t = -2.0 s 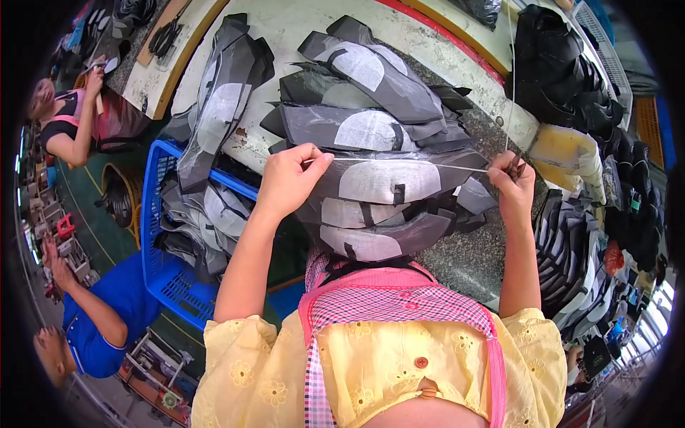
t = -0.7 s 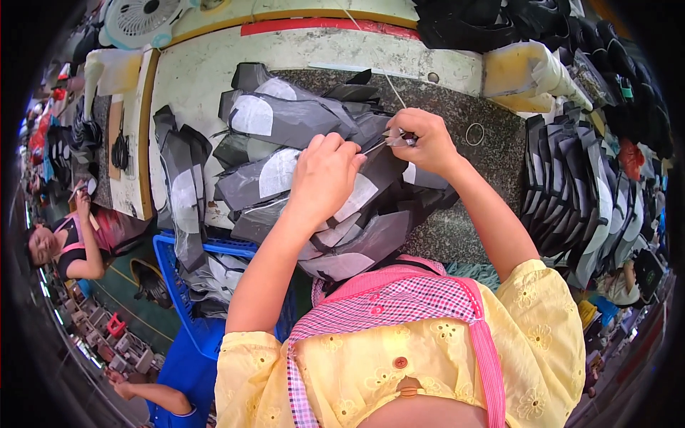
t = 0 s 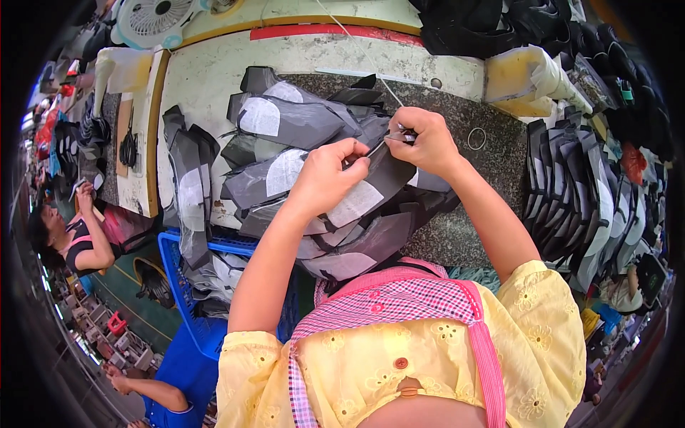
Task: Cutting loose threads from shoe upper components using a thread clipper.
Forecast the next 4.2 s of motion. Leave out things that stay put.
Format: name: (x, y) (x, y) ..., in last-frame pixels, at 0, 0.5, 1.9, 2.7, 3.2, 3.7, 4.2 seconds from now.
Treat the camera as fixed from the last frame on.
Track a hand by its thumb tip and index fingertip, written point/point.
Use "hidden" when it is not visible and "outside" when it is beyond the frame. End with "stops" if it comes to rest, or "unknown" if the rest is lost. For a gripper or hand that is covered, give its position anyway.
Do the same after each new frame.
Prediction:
metal thread clipper: (404, 135) (425, 132) (432, 117) (369, 146) (388, 51) (458, 77) hidden
long white thread: (377, 148) (384, 128) hidden hidden (350, 33) (419, 48) (505, 143)
grey shoe upper with white patch: (355, 201) (355, 201) (378, 187) (189, 204) (198, 201) (196, 217) (196, 217)
grey shoe upper with white patch: (260, 116) (260, 116) (260, 116) (260, 116) (260, 116) (260, 116) (301, 94)
left hand: (368, 160)/(365, 156) (371, 147)/(367, 142) (388, 149)/(385, 146) (172, 195)/(163, 191) (179, 193)/(171, 187) (248, 174)/(238, 153) (294, 131)/(322, 94)
right hand: (392, 140)/(400, 134) (417, 149)/(428, 123) (428, 115)/(434, 122) (367, 156)/(354, 135) (374, 48)/(380, 35) (434, 82)/(441, 94) (509, 181)/(506, 188)

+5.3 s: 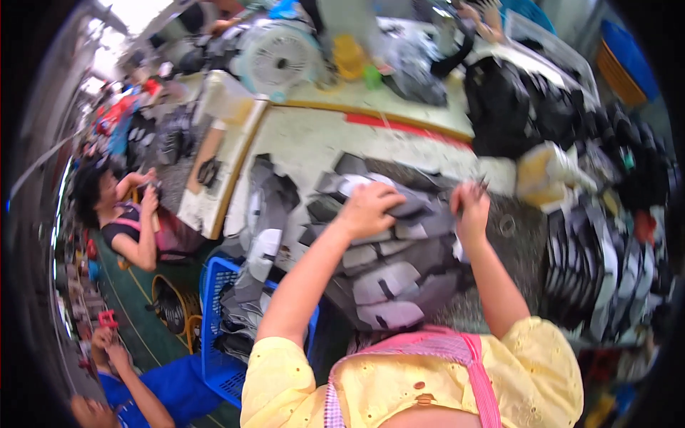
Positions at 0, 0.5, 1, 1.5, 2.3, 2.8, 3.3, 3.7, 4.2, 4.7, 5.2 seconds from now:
metal thread clipper: (478, 189) (439, 219) (423, 170) (471, 146) (405, 230) (470, 220) (508, 213) (468, 225) (418, 238) (432, 257) (450, 284)
long white thread: hidden (437, 197) (417, 159) (410, 173) (392, 206) (442, 205) (471, 205) (425, 220) (420, 213) (422, 232) (424, 257)
grey shoe upper with white patch: (364, 190) (375, 197) (389, 168) (344, 174) (298, 266) (235, 307) (382, 288) (382, 292) (396, 301) (400, 288) (389, 297)
left hand: (391, 217)/(400, 202) (403, 201)/(394, 201) (388, 155)/(380, 155) (392, 144)/(389, 143) (362, 224)/(359, 219) (164, 227)/(157, 225) (448, 277)/(452, 256) (451, 299)/(450, 280) (396, 306)/(374, 296) (405, 298)/(383, 285) (408, 274)/(423, 266)
right hand: (464, 184)/(459, 199) (426, 212)/(428, 211) (412, 172)/(413, 173) (450, 142)/(444, 148) (395, 219)/(405, 223) (458, 211)/(456, 221) (502, 200)/(496, 208) (423, 244)/(422, 243) (407, 242)/(408, 245) (505, 174)/(495, 178) (428, 289)/(432, 297)

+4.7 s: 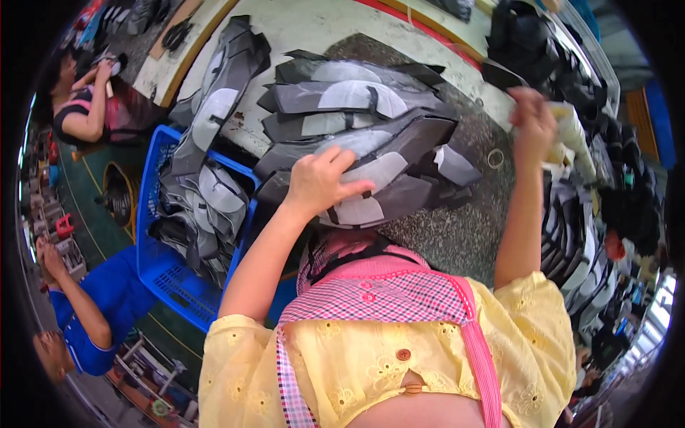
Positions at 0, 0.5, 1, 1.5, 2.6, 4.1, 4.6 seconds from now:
metal thread clipper: (418, 148) (440, 181) (450, 181) (458, 181) (367, 175) (413, 133) (428, 113)
long white thread: (414, 116) (415, 138) (383, 219) (404, 201) (333, 174) (389, 144) (402, 131)
grey shoe upper with white patch: (369, 177) (355, 180) stops
left hand: (371, 190)/(349, 167) (389, 152)/(406, 154) (336, 171)/(352, 192) (353, 224)/(359, 228) (301, 176)/(299, 184) (384, 176)/(387, 152) (386, 169)/(389, 146)
right hand: (525, 97)/(513, 96) (410, 178)/(410, 193) (419, 220)/(418, 226) (444, 189)/(448, 184) (369, 179)/(370, 167) (407, 137)/(420, 130) (419, 112)/(437, 112)

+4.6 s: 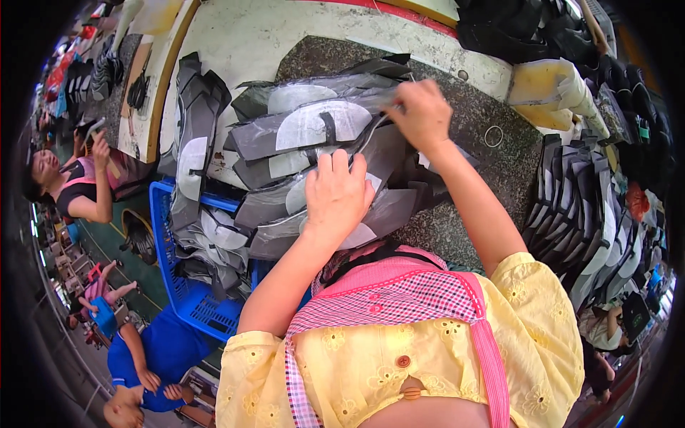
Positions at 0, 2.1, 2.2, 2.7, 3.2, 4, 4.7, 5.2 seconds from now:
metal thread clipper: (394, 106) (410, 109) (410, 119) (410, 180) (375, 156) (381, 137) (373, 129) (382, 124)
long white thread: (369, 137) (423, 78) (415, 84) (377, 192) (313, 170) (343, 154) (389, 99) (392, 91)
left hand: (362, 183)/(358, 158) (284, 129)/(278, 114) (351, 143)/(348, 127) (361, 204)/(353, 199) (274, 183)/(272, 189) (328, 190)/(323, 171) (360, 174)/(356, 156) (359, 175)/(355, 151)
right hand: (384, 108)/(404, 102) (399, 114)/(405, 104) (437, 90)/(441, 92) (388, 192)/(391, 186) (361, 162)/(364, 151) (382, 144)/(387, 133) (372, 140)/(382, 125) (385, 138)/(392, 124)

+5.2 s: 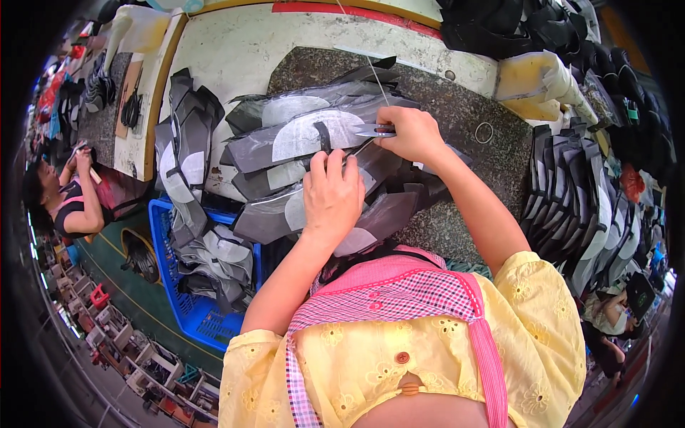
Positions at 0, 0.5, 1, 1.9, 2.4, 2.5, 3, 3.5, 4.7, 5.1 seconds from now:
metal thread clipper: (376, 129) (427, 138) (421, 125) (436, 197) (441, 233) (416, 234) (345, 105) (326, 91) (277, 126) (330, 21)
long white thread: (383, 96) (386, 140) (405, 83) (421, 152) (427, 186) (407, 190) hidden hidden hidden (342, 79)
grey shoe upper with white patch: (324, 200) (324, 200) (330, 214) (171, 182) stops
grey shoe upper with white patch: (316, 135) (316, 135) (316, 135) (316, 135) (316, 135) (316, 135) (316, 135) (328, 145) (360, 214) (320, 154)
left hand: (357, 180)/(352, 157) (371, 165)/(366, 165) (369, 175)/(364, 174) (218, 117)/(209, 103) (398, 138)/(399, 115) (395, 139)/(395, 114) (286, 122)/(280, 127) (301, 144)/(289, 147) (332, 227)/(314, 231) (245, 151)/(246, 140)
right hand: (379, 143)/(385, 129) (418, 152)/(424, 128) (418, 123)/(417, 121) (431, 68)/(427, 75) (424, 235)/(421, 234) (400, 230)/(398, 230) (329, 108)/(338, 111) (318, 92)/(326, 95) (282, 137)/(294, 136) (319, 28)/(320, 38)

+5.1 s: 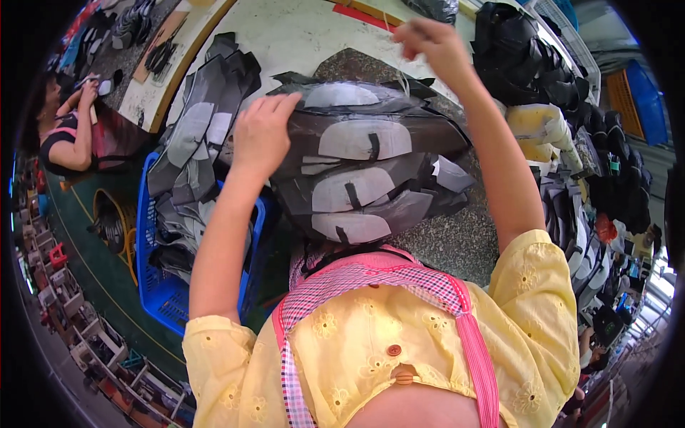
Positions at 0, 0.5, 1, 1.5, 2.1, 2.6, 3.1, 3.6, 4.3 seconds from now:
metal thread clipper: (412, 35) (481, 141) (472, 150) (408, 172) (397, 120) (393, 121) (407, 129) (417, 122) (419, 114)
long white thread: (405, 83) (434, 99) (464, 116) (459, 138) (350, 112) (341, 114) (377, 118) (434, 96) (426, 90)
left hand: (295, 116)/(299, 106) (438, 153)/(431, 105) (435, 177)/(430, 163) (381, 162)/(374, 161) (309, 108)/(297, 108) (306, 103)/(305, 92) (345, 118)/(343, 117) (390, 141)/(391, 122) (389, 141)/(389, 121)
right hand: (403, 37)/(397, 45) (482, 126)/(461, 128) (471, 134)/(450, 131) (407, 168)/(400, 151) (385, 123)/(389, 119) (385, 124)/(387, 120) (405, 129)/(411, 125) (415, 127)/(423, 123) (409, 121)/(420, 113)

